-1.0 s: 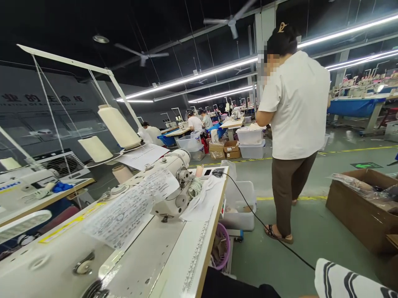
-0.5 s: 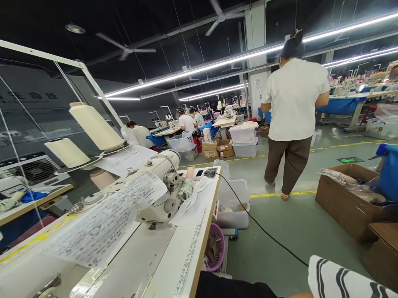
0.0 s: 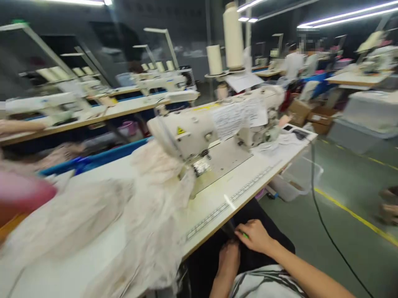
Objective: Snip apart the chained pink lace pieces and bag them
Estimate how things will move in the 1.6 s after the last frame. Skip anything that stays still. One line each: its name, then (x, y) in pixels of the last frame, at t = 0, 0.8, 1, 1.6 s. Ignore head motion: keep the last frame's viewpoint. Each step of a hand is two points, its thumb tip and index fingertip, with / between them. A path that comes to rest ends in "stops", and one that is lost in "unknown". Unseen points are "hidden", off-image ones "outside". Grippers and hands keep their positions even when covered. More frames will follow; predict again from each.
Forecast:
chain of pale pink lace pieces: (155, 211) (164, 222) (174, 224) (176, 223)
green-handled thread snips: (241, 233) (257, 238) (252, 253) outside
right hand: (235, 233)/(238, 235) (246, 235)/(232, 232) (229, 246)/(218, 251) outside

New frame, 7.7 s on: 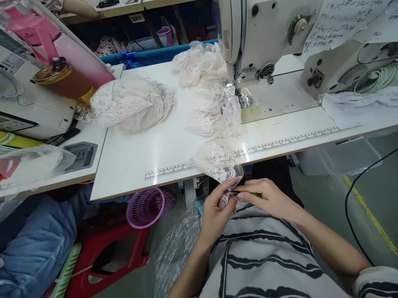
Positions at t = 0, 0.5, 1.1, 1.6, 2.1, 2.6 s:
chain of pale pink lace pieces: (213, 120) (212, 121) (210, 122) (211, 122) (210, 142) (213, 138)
bunch of pale pink lace pieces: hidden hidden hidden (217, 217) (208, 279) (224, 237)
green-handled thread snips: (239, 193) (238, 192) (239, 192) (239, 171) (229, 268) (240, 195)
left hand: (237, 195)/(239, 180) (237, 195)/(239, 179) (238, 195)/(239, 178) (218, 204)/(212, 191) (204, 178)/(218, 179) (230, 196)/(234, 204)
right hand: (238, 193)/(234, 201) (238, 192)/(230, 195) (240, 191)/(231, 193) (245, 180)/(223, 173) outside/(218, 293) (248, 194)/(235, 195)

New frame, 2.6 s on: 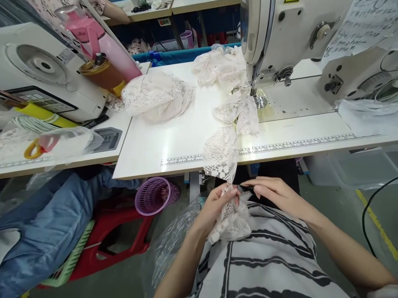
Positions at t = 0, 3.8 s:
chain of pale pink lace pieces: (227, 132) (217, 135)
bunch of pale pink lace pieces: (229, 225) (191, 282)
green-handled thread snips: (248, 188) (207, 259)
left hand: (238, 188)/(240, 196) (198, 173)/(223, 170)
right hand: (256, 187)/(243, 187) (197, 287)/(204, 279)

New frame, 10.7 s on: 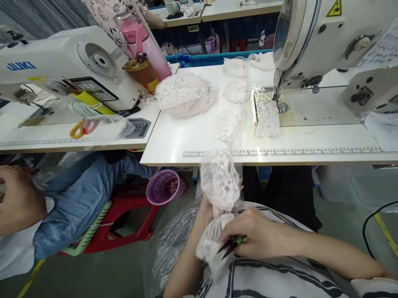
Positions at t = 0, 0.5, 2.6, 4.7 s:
chain of pale pink lace pieces: (229, 132) (234, 128) (228, 128) (235, 124)
bunch of pale pink lace pieces: (215, 240) (224, 224) (215, 224) (229, 228)
green-handled thread snips: (232, 244) hidden (232, 232) (229, 268)
right hand: (231, 245)/(219, 247) (255, 189)/(244, 191) (233, 224)/(222, 230) (227, 285)/(220, 286)

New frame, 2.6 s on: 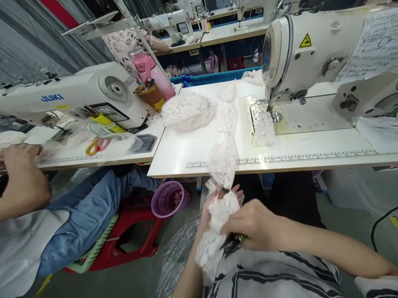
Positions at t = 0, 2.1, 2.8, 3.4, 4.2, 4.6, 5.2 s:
chain of pale pink lace pieces: (225, 141) (232, 136) (231, 125) (232, 124) (232, 124) (232, 124) (231, 133)
bunch of pale pink lace pieces: (216, 232) (231, 236) (228, 231) (228, 231) (229, 228) (223, 226) (225, 210)
green-handled thread snips: (233, 240) (232, 277) (237, 187) (238, 187) (253, 186) (262, 185) (234, 243)
right hand: (234, 232)/(223, 238) (230, 296)/(223, 296) (241, 183)/(233, 190) (236, 179)/(230, 187) (246, 193)/(238, 201) (248, 188)/(241, 183) (232, 242)/(225, 246)

